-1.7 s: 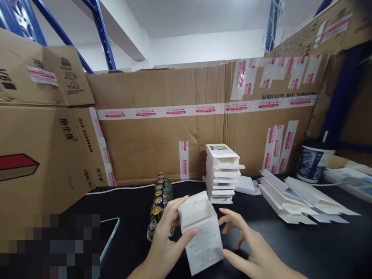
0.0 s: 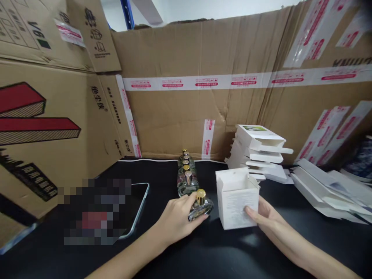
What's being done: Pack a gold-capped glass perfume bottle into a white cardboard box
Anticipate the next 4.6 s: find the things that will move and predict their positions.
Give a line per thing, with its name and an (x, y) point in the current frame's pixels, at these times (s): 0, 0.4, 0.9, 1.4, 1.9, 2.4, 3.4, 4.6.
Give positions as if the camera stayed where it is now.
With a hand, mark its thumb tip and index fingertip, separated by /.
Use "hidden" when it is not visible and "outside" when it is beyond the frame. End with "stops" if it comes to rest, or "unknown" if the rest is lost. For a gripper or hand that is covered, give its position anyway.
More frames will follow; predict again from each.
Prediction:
white cardboard perfume box: (238, 201) (231, 194) (221, 210) (222, 217) (220, 219) (221, 220) (228, 217) (230, 216)
gold-capped glass perfume bottle: (201, 207) (214, 223) (214, 230) (214, 240) (221, 231) (228, 235) (226, 213) (226, 203)
left hand: (204, 216)/(201, 197) (202, 216)/(213, 213) unknown
right hand: (244, 204)/(235, 191) (240, 205)/(234, 187) (234, 226)/(225, 206) (235, 231)/(224, 210) (237, 230)/(226, 211) (238, 228)/(231, 212) (238, 232)/(232, 212) (254, 220)/(254, 210)

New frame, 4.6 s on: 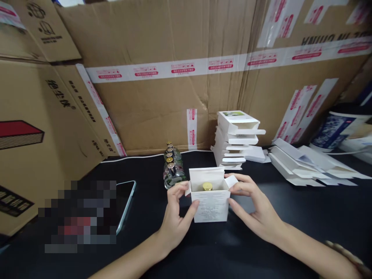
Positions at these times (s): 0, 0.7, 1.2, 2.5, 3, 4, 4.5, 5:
white cardboard perfume box: (210, 200) (211, 200) (210, 200) (214, 201) (213, 200) (214, 198) (215, 195) (215, 193)
left hand: (192, 200)/(187, 190) (202, 200)/(193, 174) (201, 200)/(189, 171) (202, 204)/(204, 194) (197, 200)/(203, 190) (194, 208)/(207, 195) (200, 214)/(214, 206) (202, 213)/(215, 201)
right hand: (232, 200)/(231, 191) (234, 190)/(235, 194) (233, 194)/(224, 187) (233, 204)/(235, 199) (230, 199)/(230, 184) (230, 201)/(232, 183) (234, 200)/(238, 186) (233, 197)/(235, 172)

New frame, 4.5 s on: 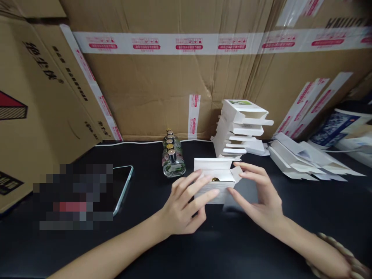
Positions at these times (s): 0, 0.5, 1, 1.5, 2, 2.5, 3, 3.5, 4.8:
left hand: (198, 200)/(214, 193) (200, 199)/(215, 189) (202, 203)/(217, 190) (202, 198)/(214, 182) (199, 194)/(212, 185) (202, 197)/(213, 182) (203, 199)/(210, 181) (201, 198)/(210, 183) (196, 198)/(209, 186)
right hand: (233, 189)/(240, 175) (232, 186)/(238, 161) (227, 187)/(225, 177) (231, 192)/(239, 173) (232, 194)/(228, 182) (233, 186)/(230, 178) (234, 185)/(229, 178) (235, 185)/(230, 179) (232, 193)/(228, 185)

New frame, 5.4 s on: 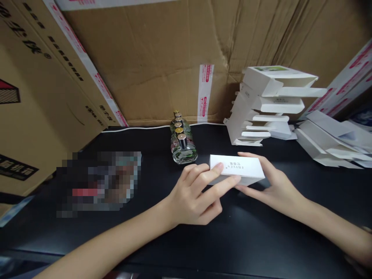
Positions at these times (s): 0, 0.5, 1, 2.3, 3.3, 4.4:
white cardboard perfume box: (237, 170) (234, 151) (218, 144) (209, 119) (205, 127) (206, 120)
left hand: (213, 190)/(232, 179) (214, 191)/(229, 180) (218, 196)/(224, 195) (222, 210)/(223, 209) (221, 208)/(222, 207) (219, 205)/(220, 204)
right hand: (238, 185)/(241, 155) (237, 166)/(252, 136) (223, 152)/(214, 126) (221, 118)/(211, 104) (201, 122)/(202, 113) (215, 117)/(203, 106)

